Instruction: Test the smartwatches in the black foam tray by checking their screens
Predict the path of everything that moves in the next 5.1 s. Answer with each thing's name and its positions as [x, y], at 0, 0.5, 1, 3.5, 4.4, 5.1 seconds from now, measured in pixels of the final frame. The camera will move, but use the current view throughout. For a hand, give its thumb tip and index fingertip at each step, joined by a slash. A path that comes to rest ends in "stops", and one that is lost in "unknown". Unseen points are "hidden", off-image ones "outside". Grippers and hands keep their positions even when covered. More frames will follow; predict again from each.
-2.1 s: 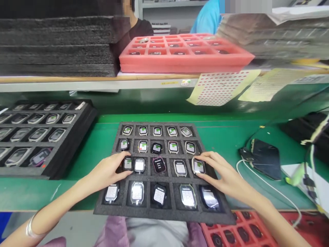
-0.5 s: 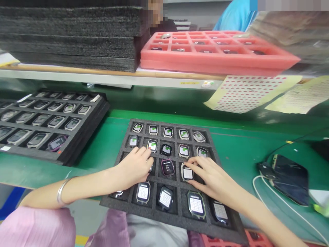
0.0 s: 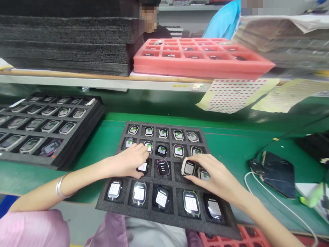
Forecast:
black smartwatch with white button: [143, 165] [163, 112] [159, 123] hidden [131, 137] [166, 131]
cream white smartwatch: [189, 167] [216, 121] [193, 127] hidden [203, 116] [195, 127]
left hand: [142, 172]/[145, 162] [175, 133]/[170, 98] [167, 135]/[169, 111] unknown
right hand: [189, 173]/[186, 160] [201, 136]/[222, 97] [192, 128]/[186, 110] unknown

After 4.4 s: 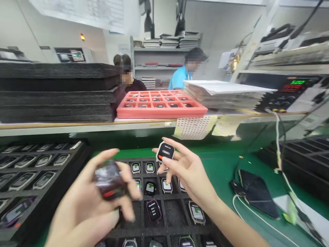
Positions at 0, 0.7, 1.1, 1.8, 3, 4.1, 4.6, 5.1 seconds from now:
black smartwatch with white button: [109, 180] [141, 167] [136, 164] [135, 165] [134, 198] hidden hidden [133, 214]
cream white smartwatch: [166, 152] [164, 161] [162, 159] [162, 165] [167, 206] hidden [175, 214] [175, 214]
purple smartwatch: [154, 210] [154, 210] [154, 210] [154, 210] [154, 210] hidden [163, 205] [163, 161]
left hand: [120, 206]/[121, 160] [150, 174]/[148, 145] [144, 171]/[143, 143] [143, 165]/[145, 147] [137, 209]/[140, 184] unknown
right hand: [165, 156]/[164, 135] [160, 157]/[157, 146] [159, 166]/[156, 143] [161, 160]/[155, 154] [170, 213]/[162, 195] [153, 217]/[144, 211] [165, 223]/[157, 198] [163, 178]/[157, 152]

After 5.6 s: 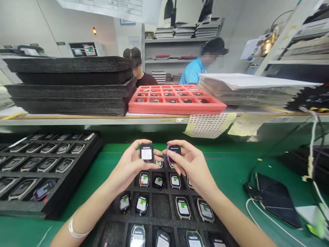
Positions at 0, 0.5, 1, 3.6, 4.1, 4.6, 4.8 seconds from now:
black smartwatch: [147, 153] [146, 157] [148, 160] hidden hidden hidden [144, 155]
right hand: [168, 150]/[167, 143] [175, 153]/[167, 142] [173, 156]/[167, 145] unknown

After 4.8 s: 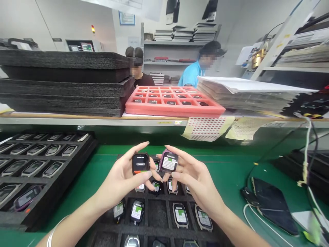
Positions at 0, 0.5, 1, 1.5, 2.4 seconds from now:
purple smartwatch: [169, 162] [173, 165] [169, 165] [173, 170] [165, 176]
black smartwatch: [141, 163] [148, 170] [145, 167] [143, 166] [139, 172]
left hand: [152, 170]/[149, 142] [153, 171]/[157, 147] [156, 180]/[152, 143] [152, 169]/[153, 147] [152, 189]/[145, 150]
right hand: [172, 170]/[167, 145] [173, 164]/[168, 151] [170, 173]/[165, 149] [175, 164]/[168, 154] [164, 189]/[160, 156]

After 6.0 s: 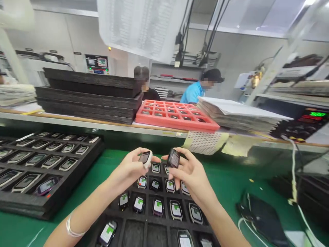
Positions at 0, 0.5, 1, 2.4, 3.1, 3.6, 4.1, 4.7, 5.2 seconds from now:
white smartwatch: [145, 158] [156, 162] [155, 167] [173, 215] hidden hidden [151, 153] [162, 166] [155, 160]
black smartwatch: [174, 158] [176, 162] [175, 166] hidden hidden hidden [180, 156] [181, 164] [175, 159]
left hand: [149, 169]/[153, 153] [152, 168]/[160, 154] [156, 166]/[162, 157] [150, 226]/[164, 180] unknown
right hand: [168, 167]/[173, 149] [176, 157]/[174, 154] [175, 159]/[172, 158] unknown

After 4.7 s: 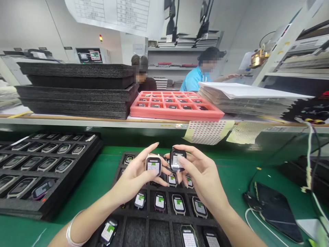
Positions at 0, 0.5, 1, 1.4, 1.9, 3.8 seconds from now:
white smartwatch: [153, 167] [148, 160] [147, 161] [145, 158] [142, 167] hidden
black smartwatch: [178, 161] [172, 155] [175, 161] [169, 160] [167, 168] outside
green smartwatch: [189, 237] [189, 237] [189, 237] [189, 237] [189, 237] [170, 182]
black smartwatch: [212, 239] [212, 239] [212, 239] [212, 239] [212, 239] [210, 196]
left hand: [159, 168]/[160, 142] [158, 169]/[155, 137] [156, 164]/[155, 137] [153, 163]/[152, 136] [153, 179]/[147, 142] [169, 186]/[162, 164]
right hand: [178, 156]/[174, 147] [173, 161]/[171, 140] [177, 155]/[171, 148] [173, 168]/[168, 146] [166, 181]/[164, 152] [210, 228]/[199, 178]

